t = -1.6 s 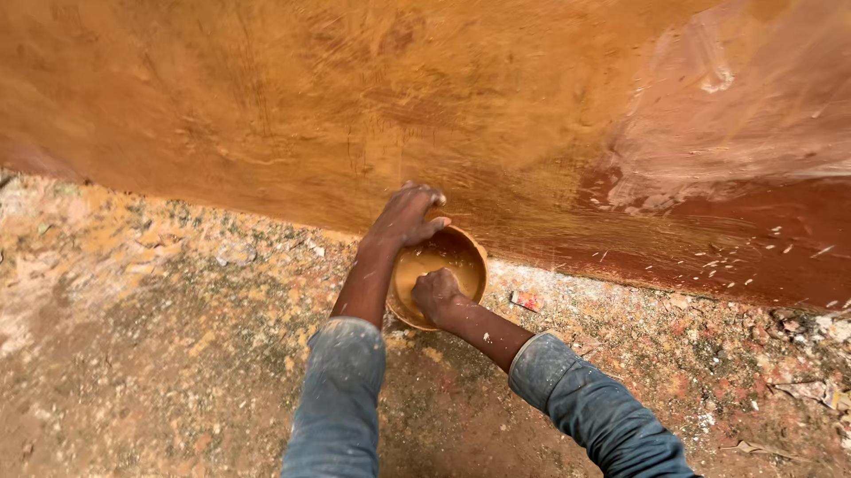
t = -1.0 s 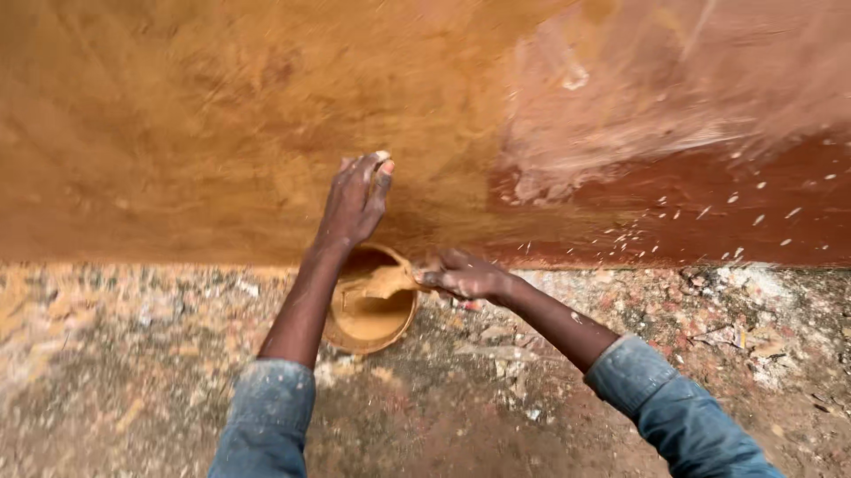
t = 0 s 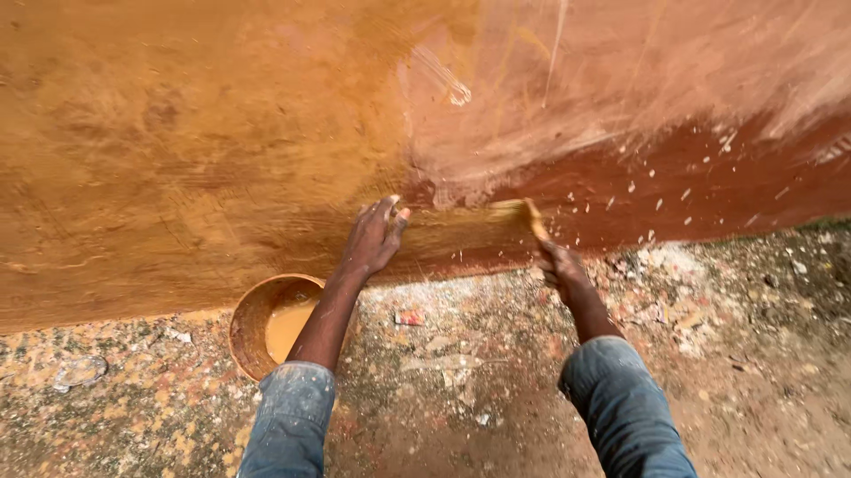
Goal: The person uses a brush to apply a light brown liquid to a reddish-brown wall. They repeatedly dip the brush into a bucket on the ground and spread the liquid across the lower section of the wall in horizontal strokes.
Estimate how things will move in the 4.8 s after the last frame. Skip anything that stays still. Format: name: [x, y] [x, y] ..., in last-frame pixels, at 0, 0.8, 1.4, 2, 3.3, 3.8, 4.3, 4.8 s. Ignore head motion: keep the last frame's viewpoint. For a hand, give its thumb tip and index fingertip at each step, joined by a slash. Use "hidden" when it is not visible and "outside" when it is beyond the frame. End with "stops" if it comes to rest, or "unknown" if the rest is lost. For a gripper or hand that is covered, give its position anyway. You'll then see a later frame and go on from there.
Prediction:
paintbrush with orange handle: [536, 224] [440, 243] [410, 257] [576, 237] [471, 215] [594, 231] [431, 264] [425, 255]
left hand: [406, 213]/[396, 197] [387, 217]/[374, 203] [404, 215]/[390, 197] [390, 215]/[377, 200] [375, 207]/[364, 197] [393, 208]/[382, 199] [397, 222]/[385, 214] [415, 233]/[405, 224]
right hand: [546, 239]/[540, 252] [427, 264]/[437, 274] [421, 275]/[418, 279] [545, 244]/[545, 254] [474, 236]/[475, 245] [586, 233]/[577, 249] [437, 281]/[448, 290] [430, 268]/[433, 278]

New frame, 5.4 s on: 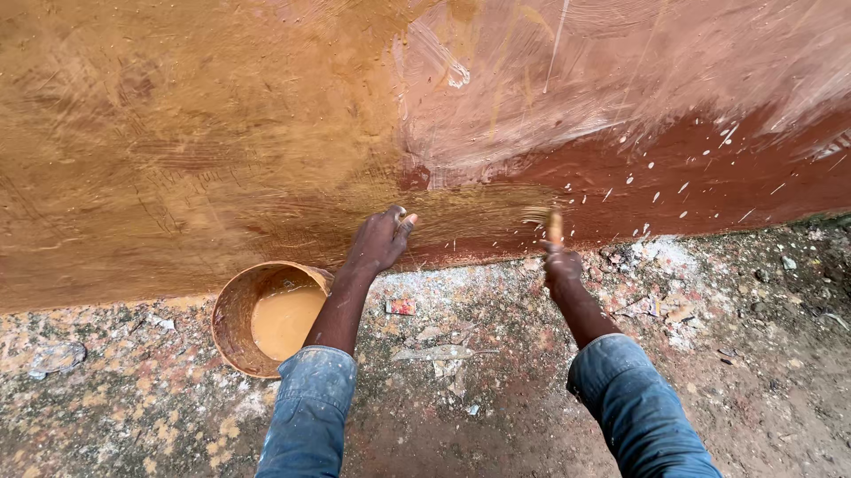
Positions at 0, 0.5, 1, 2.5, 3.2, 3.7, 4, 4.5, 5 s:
paintbrush with orange handle: [555, 228] [457, 239] [323, 249] hidden [294, 286] [372, 231] [416, 283] [570, 253] [418, 272]
left hand: [413, 220]/[403, 212] [371, 206]/[362, 204] [198, 225]/[207, 235] [194, 252]/[188, 255] [196, 227]/[195, 236] [252, 213]/[262, 221] [349, 190]/[358, 204] [394, 198]/[395, 217] [396, 198]/[395, 220]
right hand: [551, 251]/[551, 253] [449, 251]/[445, 259] [346, 264]/[358, 268] [245, 338]/[267, 323] [325, 274]/[330, 292] [394, 236]/[413, 239] [428, 292]/[431, 297] [562, 275]/[555, 276] [430, 289]/[426, 286]

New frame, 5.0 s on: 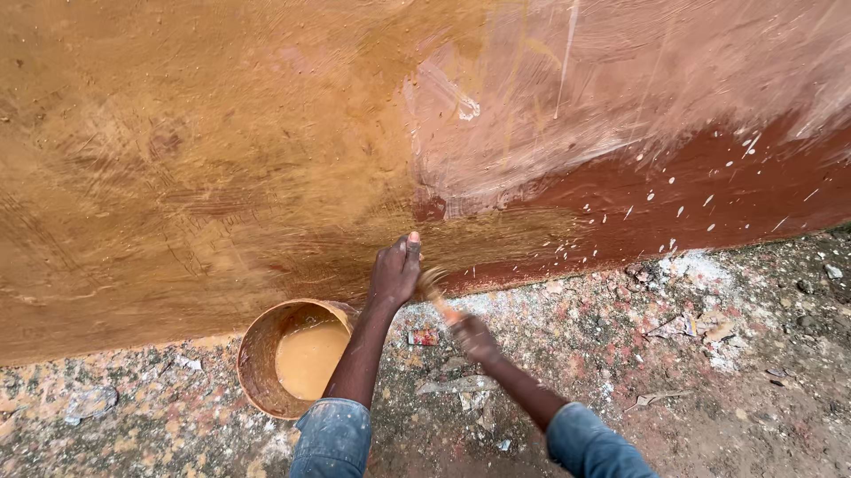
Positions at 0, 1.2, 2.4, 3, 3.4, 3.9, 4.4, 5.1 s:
paintbrush with orange handle: [440, 303] [436, 301] hidden [322, 391] [396, 308] [482, 282] [521, 297] [525, 287]
left hand: [415, 233]/[415, 253] [429, 237]/[429, 260] [231, 288]/[240, 310] [233, 234]/[256, 251] [318, 209]/[321, 216] [438, 233]/[440, 236] [419, 261]/[420, 263] [427, 258]/[426, 264]
right hand: [454, 320]/[449, 317] [447, 313]/[440, 311] [305, 379]/[312, 380] [342, 404]/[342, 405] [423, 345]/[413, 349] [487, 303]/[489, 308] [535, 311]/[527, 312] [542, 302]/[539, 302]

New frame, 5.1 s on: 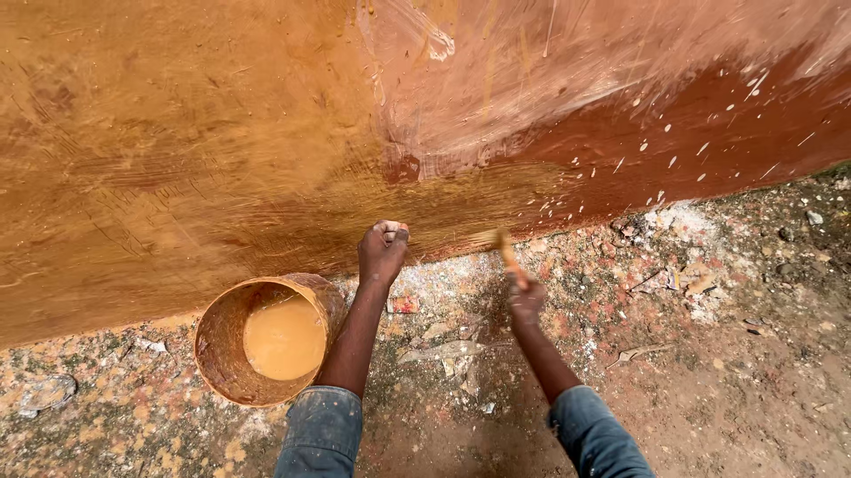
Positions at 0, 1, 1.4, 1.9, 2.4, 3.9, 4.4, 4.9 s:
paintbrush with orange handle: [509, 255] [492, 261] [534, 268] [440, 267] [451, 276] [229, 322] [364, 229] [609, 201]
left hand: [404, 229]/[403, 235] [420, 219]/[420, 240] [407, 217]/[411, 235] [403, 216]/[404, 237] [262, 213]/[262, 229] [75, 247]/[134, 256] [151, 200]/[218, 210] [395, 231]/[377, 225]
right hand: [527, 270]/[524, 269] [491, 290]/[492, 289] [521, 279]/[511, 277] [446, 288]/[440, 285] [436, 291]/[427, 295] [266, 337]/[251, 325] [398, 253]/[376, 232] [617, 230]/[614, 224]

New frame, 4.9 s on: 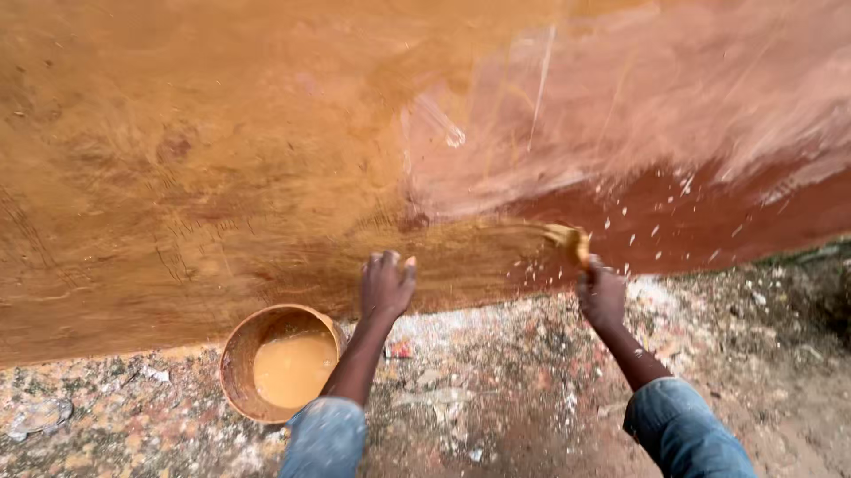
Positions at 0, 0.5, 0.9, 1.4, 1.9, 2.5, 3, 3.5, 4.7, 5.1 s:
paintbrush with orange handle: [578, 247] [550, 255] [420, 306] [542, 246] [452, 253] [464, 236] [522, 234] hidden [364, 250] [441, 245]
left hand: [412, 262]/[395, 257] [431, 261]/[415, 261] [409, 252]/[393, 251] [413, 244]/[398, 243] [374, 244]/[355, 235] [382, 235]/[353, 218] [376, 232]/[337, 217] [362, 231]/[326, 223] [364, 244]/[326, 223] [376, 238]/[340, 213]
right hand: [586, 270]/[583, 265] [545, 270]/[537, 284] [425, 320]/[422, 309] [539, 270]/[539, 269] [453, 278]/[447, 281] [461, 262]/[454, 264] [504, 256]/[497, 259] [370, 298]/[361, 294] [362, 297]/[360, 297] [441, 271]/[443, 275]

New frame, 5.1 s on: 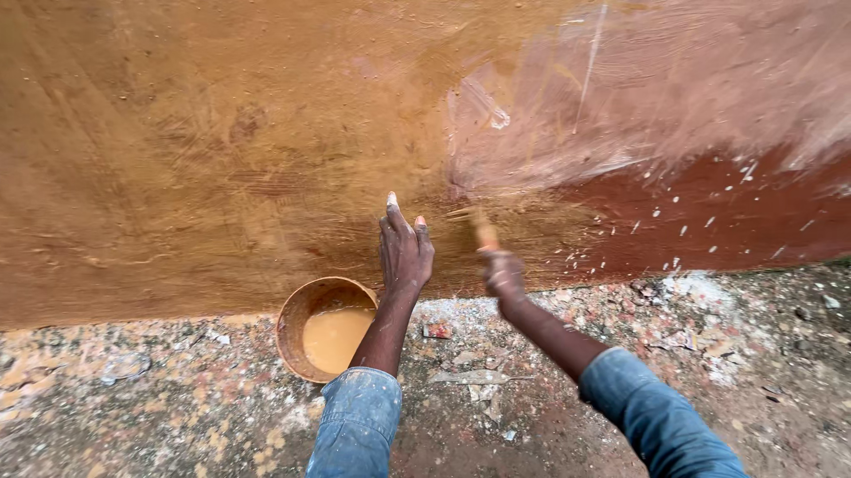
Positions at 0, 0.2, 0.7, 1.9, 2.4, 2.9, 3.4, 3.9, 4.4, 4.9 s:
paintbrush with orange handle: [484, 231] [593, 227] [573, 242] [582, 274] [364, 280] [337, 351] [367, 322] [399, 290] [535, 209] [665, 205]
left hand: [422, 220]/[388, 194] [435, 219]/[402, 193] [426, 225]/[395, 202] [363, 231]/[332, 202] [254, 256]/[240, 247] [276, 288]/[265, 269] [303, 266]/[281, 237] [381, 201]/[361, 154] [459, 238]/[440, 192] [459, 244]/[439, 196]
right hand: [482, 256]/[484, 260] [581, 240]/[580, 247] [570, 251]/[570, 258] [568, 289]/[565, 302] [384, 309]/[382, 295] [357, 338]/[366, 342] [328, 358]/[332, 356] [421, 282]/[417, 294] [553, 222]/[560, 227] [677, 225]/[668, 236]

